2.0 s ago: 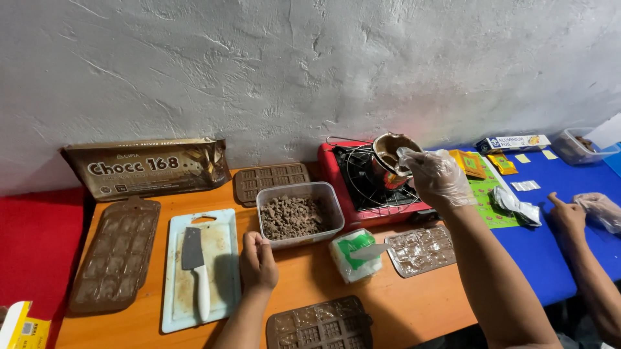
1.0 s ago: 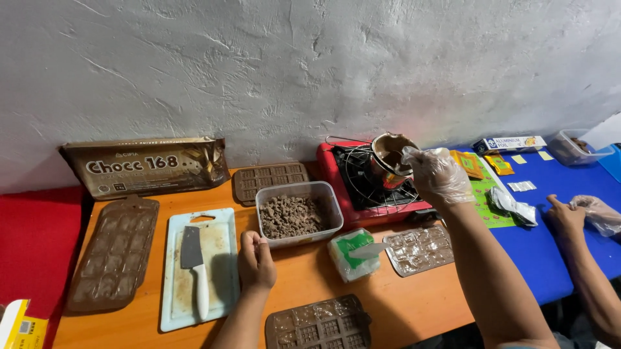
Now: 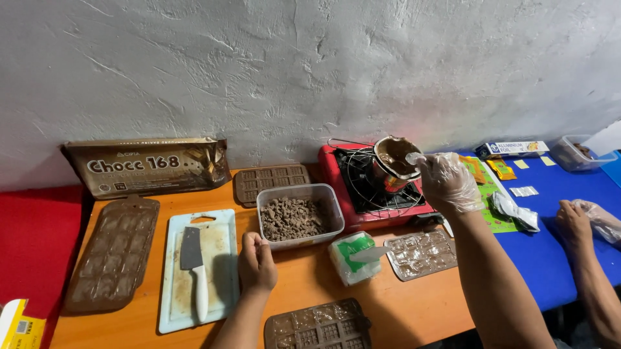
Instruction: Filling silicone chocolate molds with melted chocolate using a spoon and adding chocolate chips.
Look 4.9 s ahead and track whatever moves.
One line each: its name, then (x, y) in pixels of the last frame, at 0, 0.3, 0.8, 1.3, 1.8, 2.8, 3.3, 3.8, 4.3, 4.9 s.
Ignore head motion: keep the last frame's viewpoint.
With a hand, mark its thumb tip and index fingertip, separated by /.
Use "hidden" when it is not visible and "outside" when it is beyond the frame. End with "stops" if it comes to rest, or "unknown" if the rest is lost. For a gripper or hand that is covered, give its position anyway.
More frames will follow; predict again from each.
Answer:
right hand: (421, 161)/(421, 167) (426, 163)/(417, 163) (415, 165)/(410, 174) (416, 170)/(401, 165) (416, 163)/(402, 160) (419, 165)/(420, 177) (419, 165)/(417, 177) (416, 162)/(408, 160) (414, 161)/(409, 162) (416, 160)/(416, 172)

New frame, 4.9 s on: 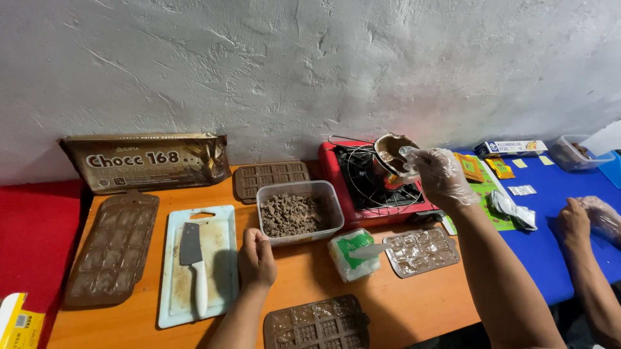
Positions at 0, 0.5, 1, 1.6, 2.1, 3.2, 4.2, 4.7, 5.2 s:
right hand: (416, 159)/(415, 171) (415, 156)/(408, 165) (412, 157)/(406, 166) (413, 156)/(406, 160) (417, 157)/(407, 161) (415, 140)/(406, 146) (426, 147)/(418, 161) (420, 148)/(412, 158) (423, 150)/(413, 152)

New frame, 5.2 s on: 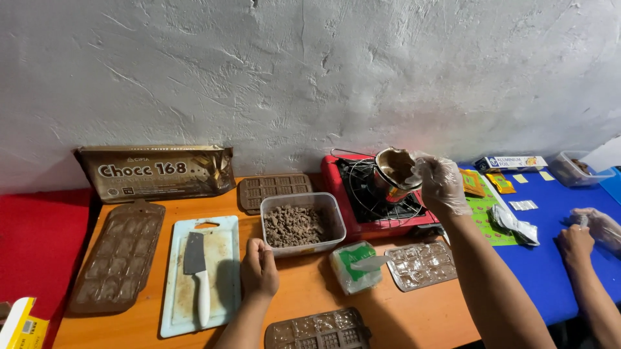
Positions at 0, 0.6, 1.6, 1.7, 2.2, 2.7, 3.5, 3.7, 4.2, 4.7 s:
metal spoon: (411, 167) (416, 171) (423, 168) (425, 167) (438, 210) (374, 318) (335, 348) outside outside outside
left hand: (265, 249)/(266, 256) (266, 248)/(266, 255) (265, 248)/(266, 256) (265, 248)/(265, 256) (263, 250)/(261, 256) (256, 255)/(255, 262) (255, 332)/(256, 335) (252, 334)/(252, 334) (248, 333)/(249, 332) (246, 334)/(247, 333)
right hand: (423, 165)/(414, 167) (444, 167)/(443, 166) (459, 174)/(458, 174) (463, 175)/(462, 174) (479, 223)/(475, 219) (418, 321)/(416, 323) outside/(373, 348) outside/(361, 348) outside outside

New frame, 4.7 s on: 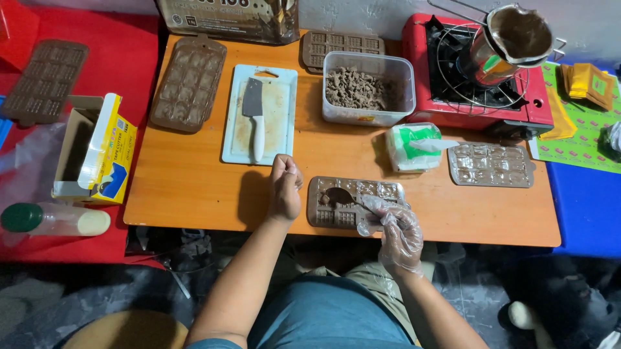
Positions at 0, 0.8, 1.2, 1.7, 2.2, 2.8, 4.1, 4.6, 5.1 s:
metal spoon: (360, 204) (356, 207) (358, 204) (352, 206) (348, 208) (351, 205) (366, 203) (355, 204) (346, 206)
right hand: (389, 215)/(383, 214) (387, 217)/(382, 215) (390, 218)/(379, 215) (382, 220)/(370, 216) (376, 223)/(365, 217) (375, 218)/(364, 217) (394, 225)/(385, 219) (381, 225)/(373, 218) (373, 223)/(367, 217)

